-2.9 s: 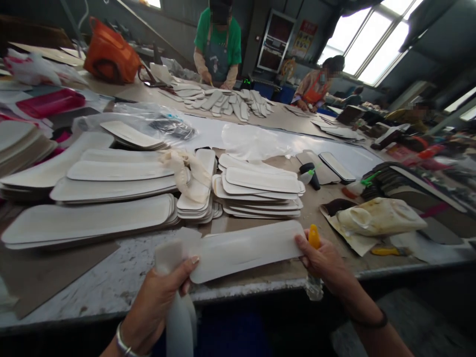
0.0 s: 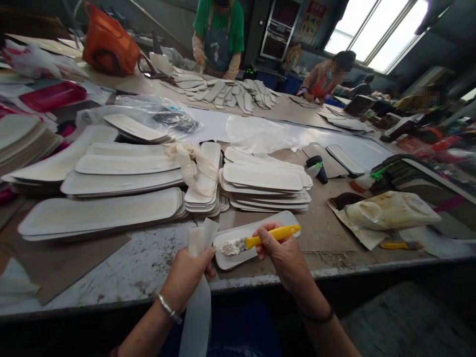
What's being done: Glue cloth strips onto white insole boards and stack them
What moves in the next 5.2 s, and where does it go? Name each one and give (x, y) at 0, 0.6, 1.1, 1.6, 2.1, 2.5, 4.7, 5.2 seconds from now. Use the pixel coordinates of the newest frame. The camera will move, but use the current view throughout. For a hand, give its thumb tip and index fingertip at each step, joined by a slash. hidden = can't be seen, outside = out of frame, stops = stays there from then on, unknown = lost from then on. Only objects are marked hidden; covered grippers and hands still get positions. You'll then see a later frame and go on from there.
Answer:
yellow-handled glue brush: (262, 238) (300, 228) (309, 225) (299, 237) (262, 244) (268, 239) (328, 230) (260, 244)
bunch of white cloth strips: (199, 283) (201, 272) (200, 262) (197, 271) (194, 281) (195, 280) hidden hidden
right hand: (258, 226)/(259, 232) (292, 218)/(296, 226) (300, 221)/(299, 225) (283, 239)/(280, 234) (255, 236)/(259, 242) (257, 234)/(260, 239) (317, 217)/(307, 231) (234, 248)/(242, 246)

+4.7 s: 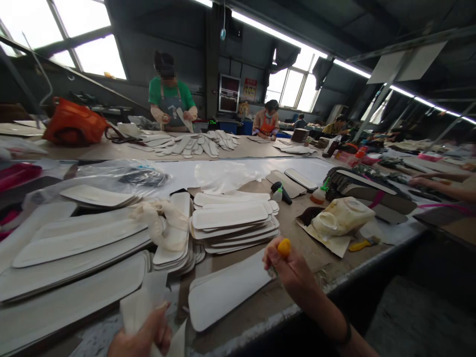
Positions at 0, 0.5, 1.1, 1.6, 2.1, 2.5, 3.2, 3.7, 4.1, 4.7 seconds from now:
yellow-handled glue brush: (280, 254) (228, 289) (259, 308) (291, 287) (226, 290) (212, 288) (215, 286) (219, 276) (218, 280) (276, 259)
bunch of white cloth strips: hidden hidden outside outside outside (165, 355) (168, 355) (171, 353) (173, 355) (173, 346)
white cloth strip: hidden hidden (238, 307) (287, 334) (244, 316) (239, 302) (241, 298) (238, 291) (238, 292) (232, 287)
right hand: (269, 244)/(268, 259) (202, 302)/(211, 298) (237, 286)/(245, 296) (268, 280)/(279, 292) (218, 312)/(231, 309) (209, 314)/(219, 304) (209, 306)/(218, 300) (213, 290)/(218, 293) (215, 291)/(218, 291) (269, 258)/(272, 261)

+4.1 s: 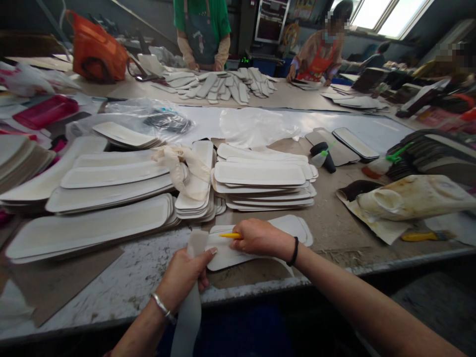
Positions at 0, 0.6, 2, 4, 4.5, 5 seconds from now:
yellow-handled glue brush: (238, 236) (305, 230) (334, 261) (412, 193) (460, 207) (349, 236)
bunch of white cloth strips: (192, 290) (193, 281) (169, 316) hidden hidden (200, 289)
white insole board: (259, 242) (259, 242) (254, 255) (263, 173) stops
white cloth strip: (257, 252) (250, 244) (255, 253) hidden hidden hidden
left hand: (222, 247)/(207, 276) (220, 251)/(207, 281) (201, 267)/(199, 272) unknown
right hand: (234, 245)/(237, 245) (297, 228)/(300, 231) (307, 238)/(315, 250) (397, 194)/(393, 195) (451, 198)/(435, 205) (348, 229)/(340, 230)

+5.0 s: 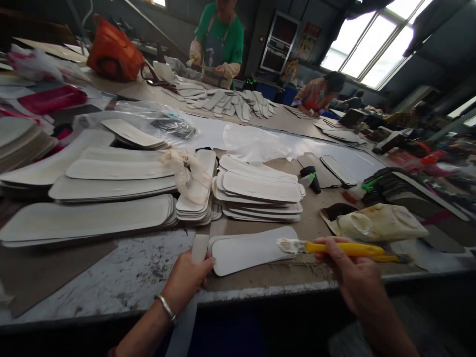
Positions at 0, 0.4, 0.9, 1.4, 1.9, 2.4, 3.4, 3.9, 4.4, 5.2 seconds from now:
yellow-handled glue brush: (327, 248) (261, 252) (263, 251) (315, 245) (285, 273) (254, 266) (315, 251) (297, 266) (242, 274) (283, 255)
bunch of white cloth strips: (193, 288) (189, 291) (190, 287) (194, 275) (196, 269) (195, 275) (194, 290) (198, 310) (207, 319) (192, 308)
right hand: (327, 242)/(321, 243) (256, 245)/(255, 248) (258, 244)/(259, 248) (312, 240)/(308, 243) (284, 269)/(278, 262) (258, 263)/(252, 261) (312, 244)/(310, 245) (286, 254)/(279, 262) (225, 275)/(232, 291) (258, 255)/(271, 265)

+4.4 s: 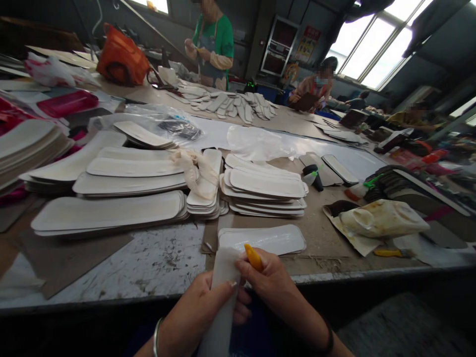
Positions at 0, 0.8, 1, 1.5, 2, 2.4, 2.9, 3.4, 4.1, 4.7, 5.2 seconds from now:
yellow-handled glue brush: (253, 260) (289, 243) (256, 240) (238, 239) (245, 241) (308, 237) (305, 238) (303, 240) (302, 237) (309, 240) (318, 255)
bunch of white cloth strips: (222, 297) (206, 292) (207, 278) (206, 272) (207, 276) (210, 273) (212, 261) (215, 267) (213, 265) (209, 266) (199, 277)
white insole board: (263, 241) (263, 241) (263, 241) (263, 241) (263, 241) (263, 241) (263, 241) (262, 243) (259, 246) (254, 247) (255, 247)
white cloth strip: hidden (304, 283) (297, 276) (277, 257) (276, 253) (257, 246) (255, 247) (259, 243) (256, 246) stops
left hand: (249, 277)/(248, 292) (229, 263)/(222, 269) (229, 248)/(220, 260) (224, 247)/(220, 262) (225, 248)/(222, 259) (232, 247)/(222, 269) (233, 248)/(219, 268) (237, 239)/(223, 255) (238, 245)/(221, 254) (229, 244)/(214, 249) (221, 245)/(208, 252)
right hand: (237, 260)/(244, 275) (267, 244)/(279, 254) (247, 246)/(255, 252) (232, 245)/(237, 245) (235, 249)/(239, 246) (298, 235)/(299, 240) (293, 235)/(296, 237) (293, 236)/(295, 239) (292, 234)/(296, 236) (297, 234)/(296, 240) (294, 239)/(300, 248)

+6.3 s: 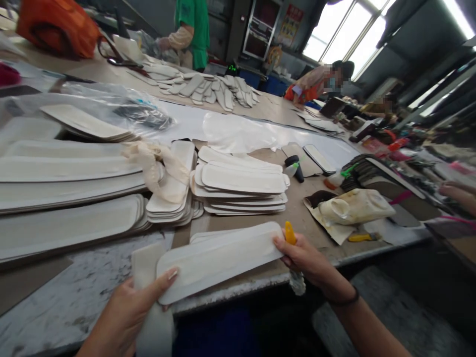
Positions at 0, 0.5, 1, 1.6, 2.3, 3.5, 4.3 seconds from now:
yellow-handled glue brush: (293, 254) (293, 247) (297, 231) (284, 220) (279, 240) (253, 252) (198, 297)
bunch of white cloth strips: (152, 297) (156, 281) (165, 259) (171, 288) (165, 303) (164, 303) (166, 313)
white insole board: (221, 261) (219, 256) (226, 236) (238, 179) stops
white cloth strip: (221, 260) (219, 255) (226, 234) hidden hidden hidden hidden
left hand: (186, 267)/(179, 266) (180, 261)/(172, 270) (191, 227)/(184, 234) (202, 253)/(194, 268) (198, 266)/(188, 288) (194, 267)/(189, 288) (183, 277)/(194, 264)
right hand: (273, 236)/(285, 253) (272, 230)/(281, 247) (277, 209)/(285, 227) (285, 199)/(270, 212) (269, 232)/(273, 238) (249, 242)/(253, 248) (166, 316)/(187, 325)

